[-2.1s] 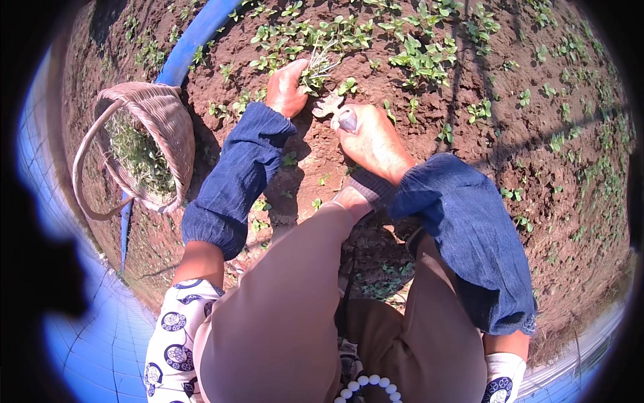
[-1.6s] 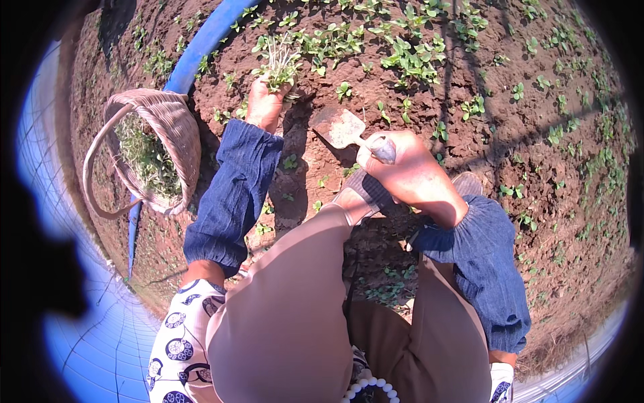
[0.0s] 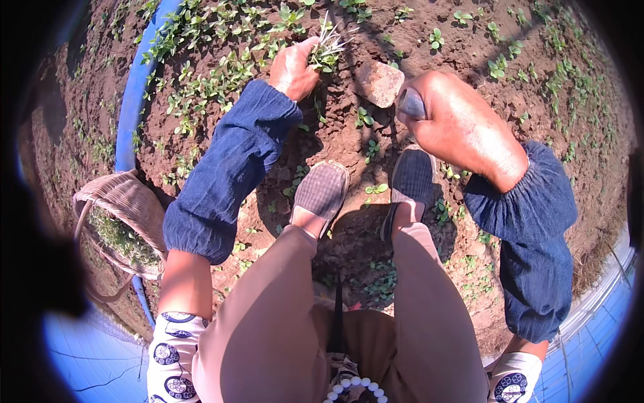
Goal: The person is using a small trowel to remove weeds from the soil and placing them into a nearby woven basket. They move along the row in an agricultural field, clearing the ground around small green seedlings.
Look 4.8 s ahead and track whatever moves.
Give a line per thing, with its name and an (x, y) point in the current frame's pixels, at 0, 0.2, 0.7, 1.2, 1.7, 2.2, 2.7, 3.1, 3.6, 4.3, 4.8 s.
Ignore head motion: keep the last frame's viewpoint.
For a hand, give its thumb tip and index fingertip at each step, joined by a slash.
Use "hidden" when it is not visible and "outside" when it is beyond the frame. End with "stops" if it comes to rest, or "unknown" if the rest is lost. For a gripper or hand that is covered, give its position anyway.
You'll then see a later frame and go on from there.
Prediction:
small metal trowel: (389, 93) (379, 94) (368, 91) (368, 91) (392, 108) (374, 80) (359, 80) (341, 71) (364, 76) (356, 75) (385, 84)
bunch of weeds with pale roots: (326, 50) (342, 62) (333, 52) (320, 44) (254, 28) (305, 52) (293, 55) (307, 50) (313, 44) (278, 33) (279, 55)
left hand: (324, 59)/(324, 43) (331, 70)/(333, 50) (328, 61)/(333, 48) (315, 54)/(320, 45) (280, 43)/(282, 36) (286, 63)/(285, 52) (287, 67)/(282, 57) (310, 59)/(309, 57) (312, 54)/(309, 51) (287, 47)/(288, 45) (280, 66)/(280, 43)
right hand: (421, 118)/(421, 113) (400, 128)/(398, 120) (375, 135)/(376, 123) (367, 114)/(372, 116) (405, 145)/(402, 138) (399, 132)/(397, 117) (391, 122)/(377, 96) (362, 99)/(359, 91) (374, 103)/(375, 94) (374, 102)/(376, 99) (410, 130)/(405, 120)

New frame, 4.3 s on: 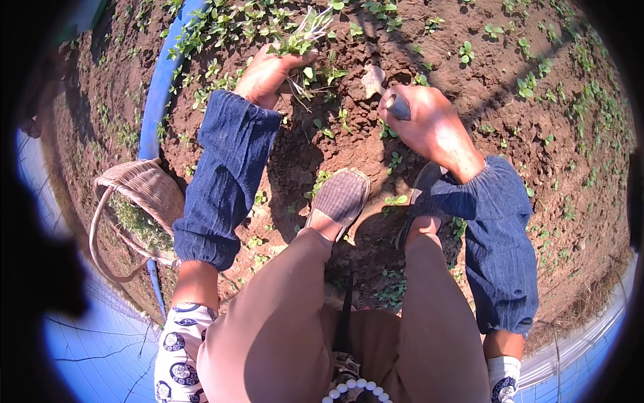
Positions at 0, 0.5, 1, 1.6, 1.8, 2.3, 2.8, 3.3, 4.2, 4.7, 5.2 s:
small metal trowel: (378, 87) (407, 99) (402, 103) (405, 102) (399, 102) (367, 77) (339, 51) (343, 75) (374, 79) (334, 67) (334, 56)
bunch of weeds with pale roots: (302, 38) (303, 60) (335, 55) (287, 26) (291, 45) (326, 38) (327, 23) (317, 23) (319, 54) (299, 43) (303, 38)
left hand: (310, 53)/(312, 50) (303, 72)/(303, 49) (326, 57)/(335, 42) (303, 37)/(303, 32) (303, 56)/(305, 45) (295, 40)/(308, 24) (312, 30)/(317, 19) (305, 32)/(307, 23) (298, 69)/(299, 51) (284, 51)/(291, 33) (291, 46)/(296, 35)
right hand: (396, 115)/(398, 111) (429, 147)/(424, 136) (426, 150)/(418, 137) (421, 147)/(417, 137) (420, 147)/(416, 140) (389, 114)/(386, 99) (339, 62)/(346, 60) (341, 92)/(345, 88) (379, 111)/(380, 99) (357, 87)/(351, 72) (353, 68)/(352, 68)

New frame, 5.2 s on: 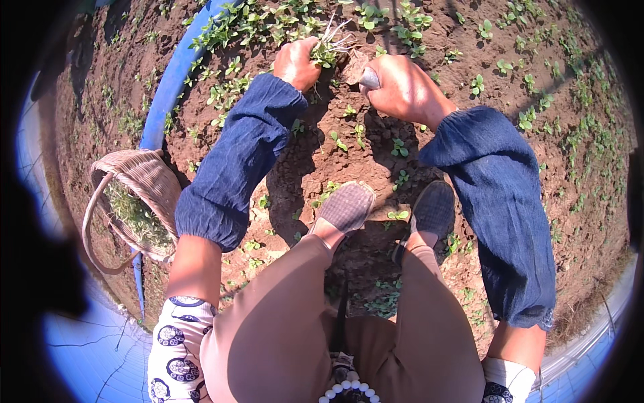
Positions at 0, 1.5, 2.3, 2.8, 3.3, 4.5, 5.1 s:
small metal trowel: (360, 74) (357, 65) (348, 67) (365, 65) (342, 34) (360, 30) (359, 10)
bunch of weeds with pale roots: (328, 49) (317, 31) (318, 28) (270, 38) outside (255, 26) (312, 34)
left hand: (315, 55)/(321, 45) (312, 40)/(305, 25) (313, 37)/(316, 25) (281, 46)/(282, 38) (333, 12)/(330, 1) (267, 38)/(262, 27) (293, 45)/(308, 23)
right hand: (377, 87)/(376, 87) (377, 87)/(375, 73) (358, 98)/(352, 91) (382, 105)/(378, 84) (353, 49)/(354, 47) (376, 65)/(379, 55) (385, 46)/(381, 41)

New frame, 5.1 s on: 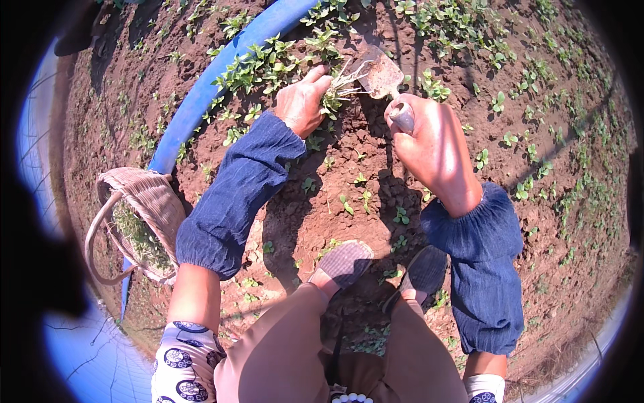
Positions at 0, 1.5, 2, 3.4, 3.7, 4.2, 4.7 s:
small metal trowel: (389, 87) (368, 66) (371, 55) (367, 65) (367, 65) (398, 67) (398, 118)
bunch of weeds with pale roots: (337, 91) (329, 41) (324, 38) (321, 46) (319, 48) (288, 35) (355, 44)
left hand: (317, 99)/(334, 79) (325, 53)/(321, 50) (321, 53)/(321, 52) (318, 62)/(318, 55) (318, 64)/(320, 54) (307, 47)/(307, 42) (336, 36)/(339, 31)
right hand: (408, 129)/(405, 123) (382, 80)/(377, 83) (372, 64)/(381, 68) (384, 87)/(380, 90) (378, 82)/(384, 88) (409, 89)/(418, 92) (417, 162)/(416, 152)

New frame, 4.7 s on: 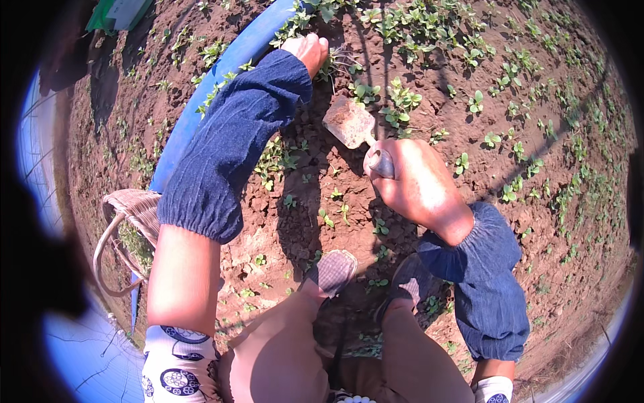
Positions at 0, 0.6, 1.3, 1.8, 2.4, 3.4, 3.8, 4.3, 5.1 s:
small metal trowel: (363, 134) (371, 155) (363, 170) (363, 165) (359, 166) (403, 192) (422, 351) outside outside
bunch of weeds with pale roots: (333, 60) (286, 27) (319, 101) (312, 102) (310, 94) (282, 150) (91, 270) hidden hidden
left hand: (314, 55)/(316, 49) (312, 39)/(310, 32) (293, 101)/(298, 94) (286, 111)/(293, 105) (284, 95)/(289, 89) (264, 156)/(271, 142) (97, 270)/(75, 268) (198, 271)/(186, 257) (198, 229)/(196, 230)
right hand: (384, 175)/(383, 166) (393, 202)/(393, 191) (378, 213)/(378, 202) (377, 200)/(378, 191) (375, 199)/(378, 190) (414, 233)/(419, 230) (434, 376)/(439, 376) outside outside

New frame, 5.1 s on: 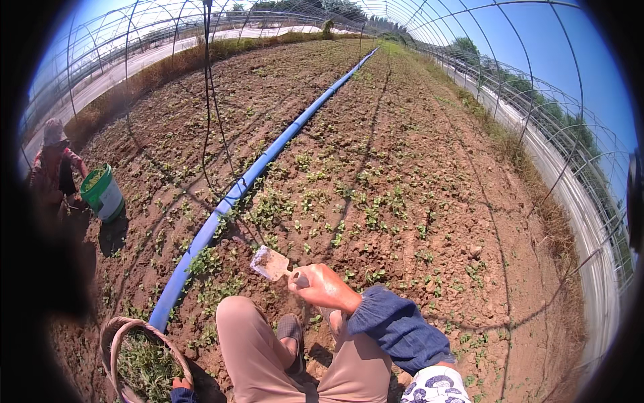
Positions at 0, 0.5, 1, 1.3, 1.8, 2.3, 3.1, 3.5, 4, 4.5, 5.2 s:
small metal trowel: (282, 270) (276, 278) (255, 285) (258, 285) (259, 284) (260, 285) (264, 286) (269, 285) (268, 286) (269, 286) (274, 288)
left hand: (184, 378)/(182, 382) (188, 373)/(188, 376) (195, 376)/(192, 378) (194, 377)/(188, 378) (195, 378)/(188, 377) (195, 379)/(188, 377) (196, 381)/(188, 376) (197, 380)/(189, 376) (197, 380)/(190, 377) (196, 380)/(191, 376) (156, 329)/(160, 317)
right hand: (292, 286)/(295, 283) (290, 294)/(294, 294) (274, 297)/(280, 297) (274, 298)/(281, 299) (278, 298)/(284, 299) (279, 297)/(284, 298) (282, 297)/(288, 299) (285, 295)/(290, 298) (286, 297)/(291, 299) (287, 297)/(293, 297) (292, 298)/(298, 297)

